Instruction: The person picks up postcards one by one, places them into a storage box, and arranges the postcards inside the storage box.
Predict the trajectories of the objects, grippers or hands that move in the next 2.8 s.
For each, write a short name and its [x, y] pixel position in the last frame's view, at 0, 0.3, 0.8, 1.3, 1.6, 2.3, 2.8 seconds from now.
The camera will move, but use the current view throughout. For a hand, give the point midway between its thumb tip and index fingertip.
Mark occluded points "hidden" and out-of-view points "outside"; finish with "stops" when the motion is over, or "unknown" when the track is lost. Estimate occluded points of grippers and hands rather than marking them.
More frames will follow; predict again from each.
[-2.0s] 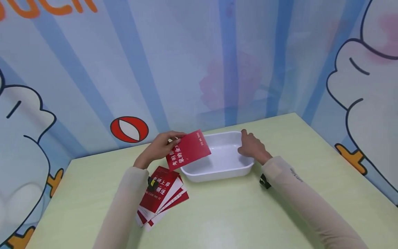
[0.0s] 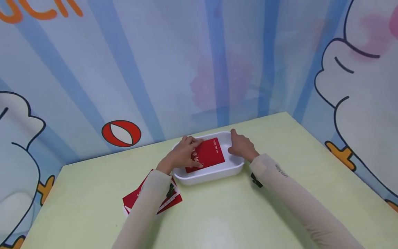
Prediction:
left hand: [202, 151] [202, 152] [203, 153] [203, 155] [203, 156] [202, 147] [195, 142]

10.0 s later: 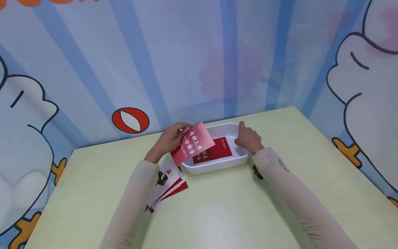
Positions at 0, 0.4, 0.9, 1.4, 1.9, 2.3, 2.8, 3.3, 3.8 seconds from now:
red postcard with white lettering: [192, 144] [197, 142] [203, 141] [207, 144] [209, 148] [210, 148] stops
left hand: [190, 130] [196, 128] [202, 128] [205, 131] [207, 137] [209, 141] [210, 143] [210, 144] [209, 146]

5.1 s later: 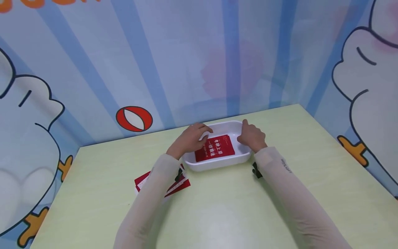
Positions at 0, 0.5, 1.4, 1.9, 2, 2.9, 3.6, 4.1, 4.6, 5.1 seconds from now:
white postcard with red characters: [143, 183] [143, 183] [143, 183] [143, 183] [143, 183] [143, 183] [162, 179] [163, 179] [161, 175] [162, 169]
left hand: [208, 136] [205, 133] [198, 133] [196, 133] [195, 133] [180, 145] [177, 158] [178, 167] [177, 167] [179, 162]

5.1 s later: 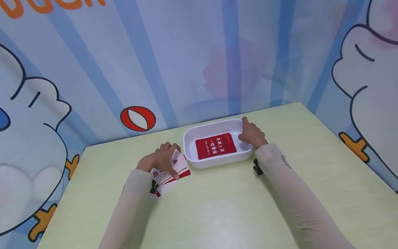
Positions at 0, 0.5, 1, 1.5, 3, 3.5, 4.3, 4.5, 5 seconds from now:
white postcard with red characters: [165, 167] [166, 164] [167, 163] [164, 156] [162, 142] [173, 136] [188, 134] [191, 134] [198, 132]
left hand: [182, 160] [181, 157] [182, 154] [181, 148] [171, 127] [180, 121] [196, 122] [200, 122] [205, 120]

